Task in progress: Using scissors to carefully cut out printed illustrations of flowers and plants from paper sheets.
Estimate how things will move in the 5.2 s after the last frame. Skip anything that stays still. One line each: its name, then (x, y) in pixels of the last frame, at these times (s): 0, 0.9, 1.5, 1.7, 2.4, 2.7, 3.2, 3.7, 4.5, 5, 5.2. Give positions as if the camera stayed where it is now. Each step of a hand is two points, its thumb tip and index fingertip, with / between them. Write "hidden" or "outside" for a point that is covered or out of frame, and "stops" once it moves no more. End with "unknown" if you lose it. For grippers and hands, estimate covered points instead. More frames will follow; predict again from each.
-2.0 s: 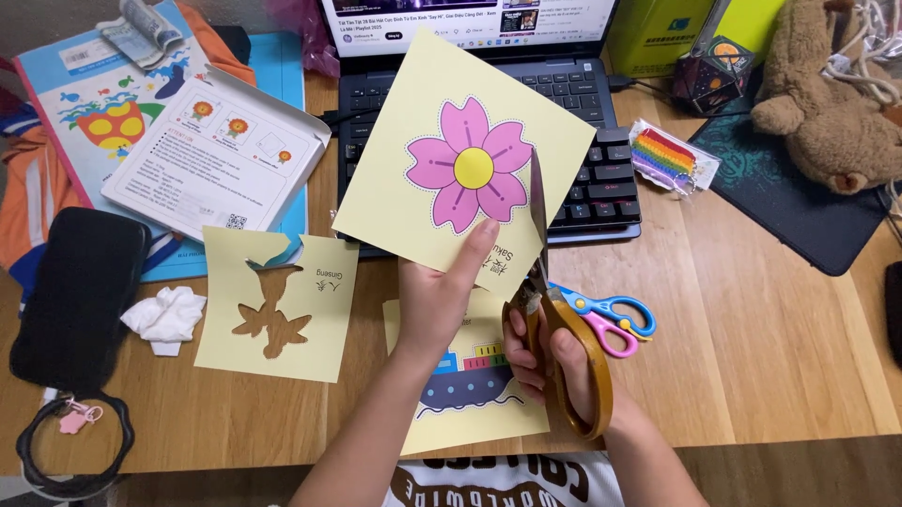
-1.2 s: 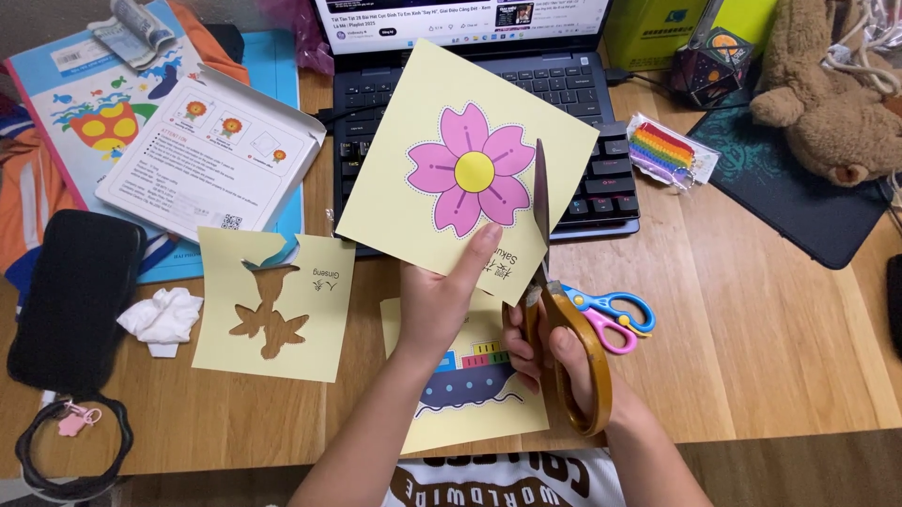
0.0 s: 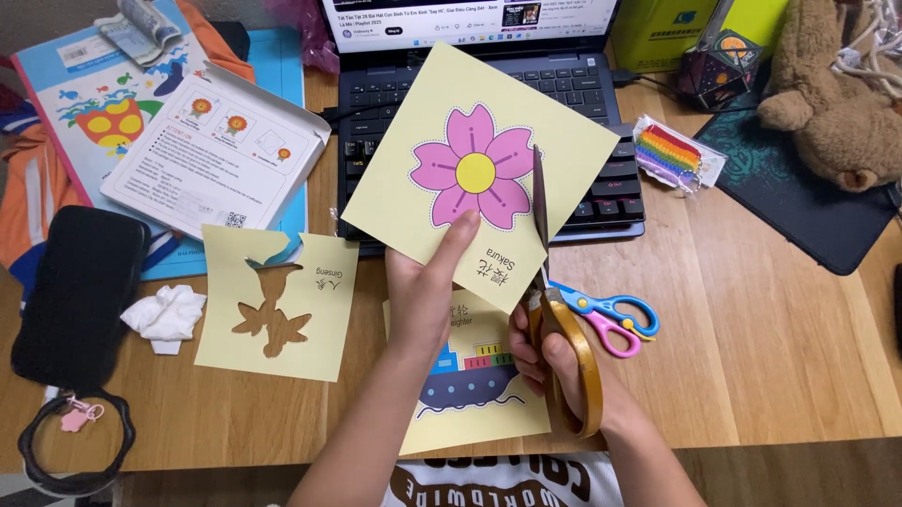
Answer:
yellow sheet with pink sakura flower: (476, 173) (479, 176) (477, 176) (479, 177) (482, 179) (483, 182) (488, 187) (502, 197) (501, 199) (504, 202) (511, 207)
large gold-handled scissors: (550, 304) (557, 303) (558, 308) (561, 309) (564, 311) (566, 311) (575, 314) (581, 315) stops
left hand: (474, 216)/(452, 181) (484, 227)/(451, 187) (480, 226)/(449, 185) (482, 229)/(451, 189) (480, 231)/(452, 193) (481, 231)/(455, 188) (483, 235)/(459, 191) (491, 245)/(473, 204) (490, 248)/(470, 212) (492, 247)/(471, 209) (495, 254)/(480, 213)
right hand: (547, 339)/(519, 339) (563, 340)/(523, 340) (565, 344)/(528, 344) (570, 349)/(536, 348) (578, 358)/(545, 355) (584, 363)/(552, 361) (593, 367)/(564, 362) (600, 368)/(559, 366) (609, 370)/(571, 368) (615, 371)/(575, 369) (622, 369)/(555, 374)

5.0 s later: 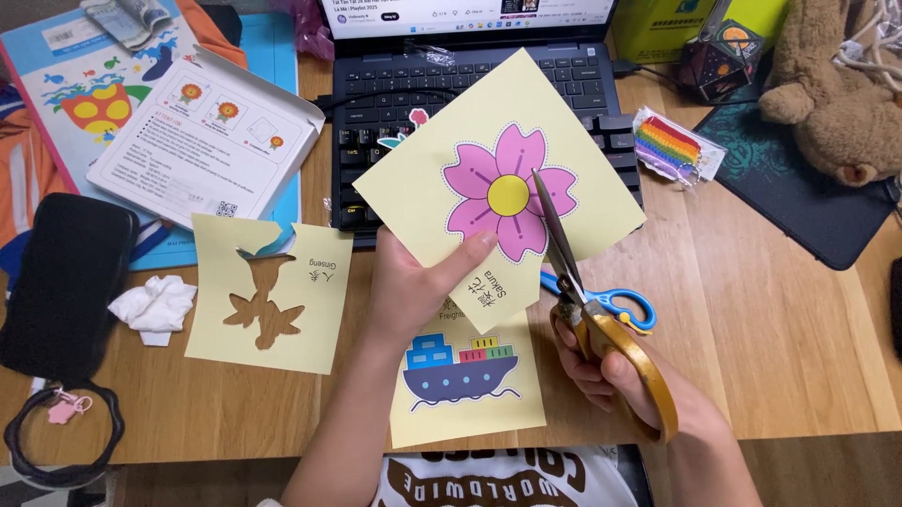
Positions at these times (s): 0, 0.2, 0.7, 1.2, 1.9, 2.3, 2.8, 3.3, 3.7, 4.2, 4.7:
yellow sheet with pink sakura flower: (503, 192) (510, 198) (510, 201) (515, 202) (538, 208) (532, 240) (516, 260) (511, 253) (516, 258) (530, 268) (540, 274)
large gold-handled scissors: (584, 310) (584, 312) (582, 314) (586, 315) (605, 316) (604, 336) (595, 338) (595, 343) (607, 360) (634, 382) (629, 423)
left hand: (490, 238)/(469, 199) (494, 244)/(478, 203) (494, 248)/(477, 203) (497, 251)/(480, 203) (480, 255)/(477, 204) (467, 225)/(427, 135) (468, 244)/(461, 194) (473, 257)/(459, 185) (482, 246)/(467, 179) (499, 264)/(474, 196) (498, 285)/(478, 232)
right hand: (614, 364)/(573, 362) (621, 362)/(552, 367) (611, 365)/(557, 365) (616, 367)/(556, 367) (646, 372)/(569, 368) (648, 388)/(578, 391) (635, 380)/(530, 350) (627, 382)/(531, 355) (630, 394)/(559, 394) (644, 410)/(532, 371) (581, 420)/(537, 352)

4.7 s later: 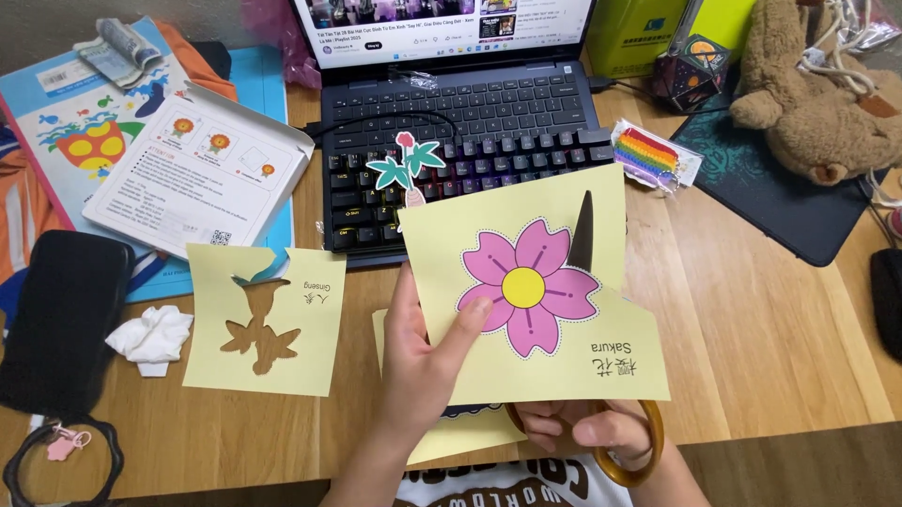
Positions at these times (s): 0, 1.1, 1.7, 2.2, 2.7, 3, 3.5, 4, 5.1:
yellow sheet with pink sakura flower: (526, 287) (563, 297) (564, 291) (561, 287) (558, 289) (558, 290) (560, 291) (556, 294) (541, 303)
large gold-handled scissors: (620, 430) (651, 420) (641, 412) (634, 417) (631, 419) (634, 420) (633, 420) (637, 419) (650, 404)
left hand: (485, 300)/(464, 249) (556, 263)/(539, 268) (541, 260)/(529, 261) (538, 254)/(534, 247) (537, 256)/(529, 258) (537, 257)/(529, 260) (539, 257)/(530, 261) (533, 259)/(522, 263) (520, 251)/(515, 274)
right hand: (574, 429)/(528, 364) (595, 421)/(550, 387) (557, 393)/(569, 422) unknown

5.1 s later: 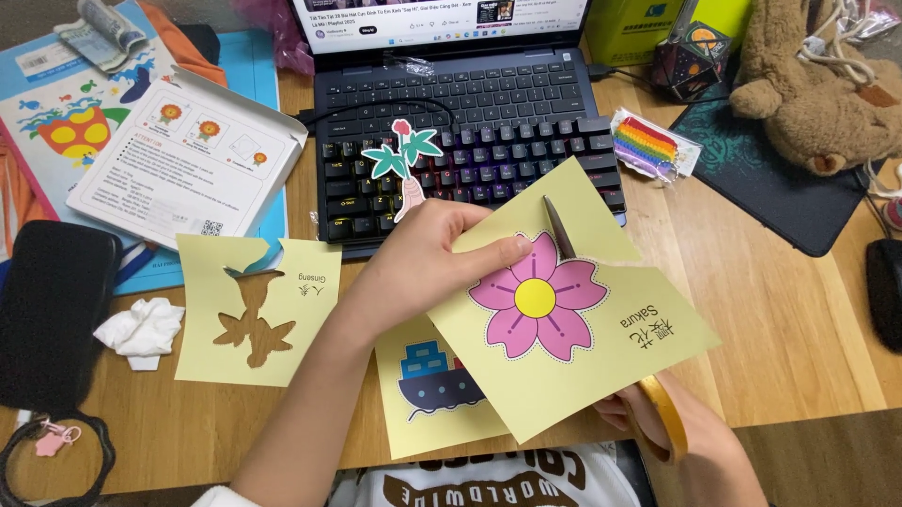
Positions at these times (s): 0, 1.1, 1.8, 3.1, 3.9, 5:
yellow sheet with pink sakura flower: (550, 299) (539, 313) (539, 330) (567, 255) (531, 256) (507, 262)
large gold-handled scissors: (653, 397) (661, 397) (675, 414) (640, 228) (594, 271) (587, 308)
left hand: (529, 245)/(522, 268) (521, 252)/(496, 288) (531, 266)/(488, 299) (518, 336)/(477, 255) (480, 303)/(464, 258) (455, 302)/(446, 264)
right hand: (604, 377)/(632, 407) (602, 387)/(633, 399) (622, 395)/(655, 422) (587, 333)/(540, 353) (562, 327)/(561, 337) (559, 345)/(527, 326)

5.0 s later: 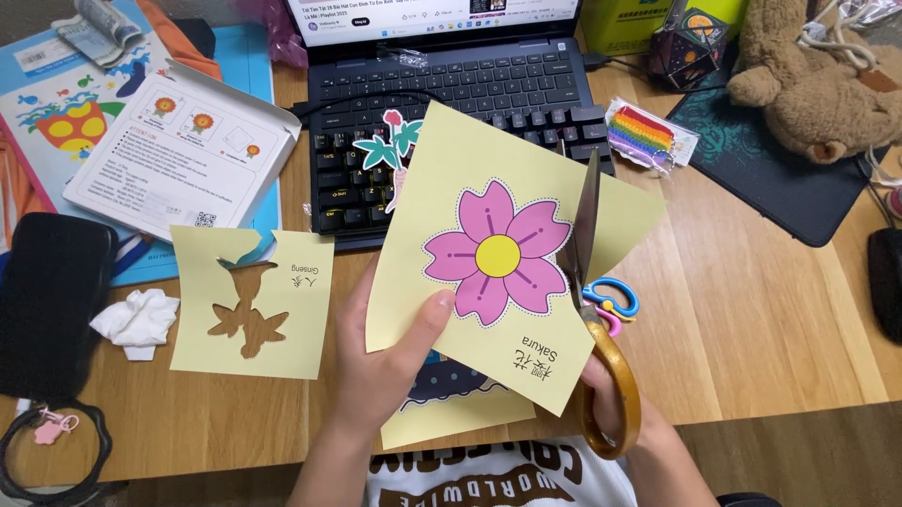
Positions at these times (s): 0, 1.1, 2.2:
yellow sheet with pink sakura flower: (499, 255) (496, 217) (462, 217)
left hand: (446, 296)/(438, 258) (436, 234)/(429, 178) (403, 226)/(398, 192)
right hand: (555, 340)/(524, 321) (590, 356)/(561, 357) (572, 356)/(552, 360)

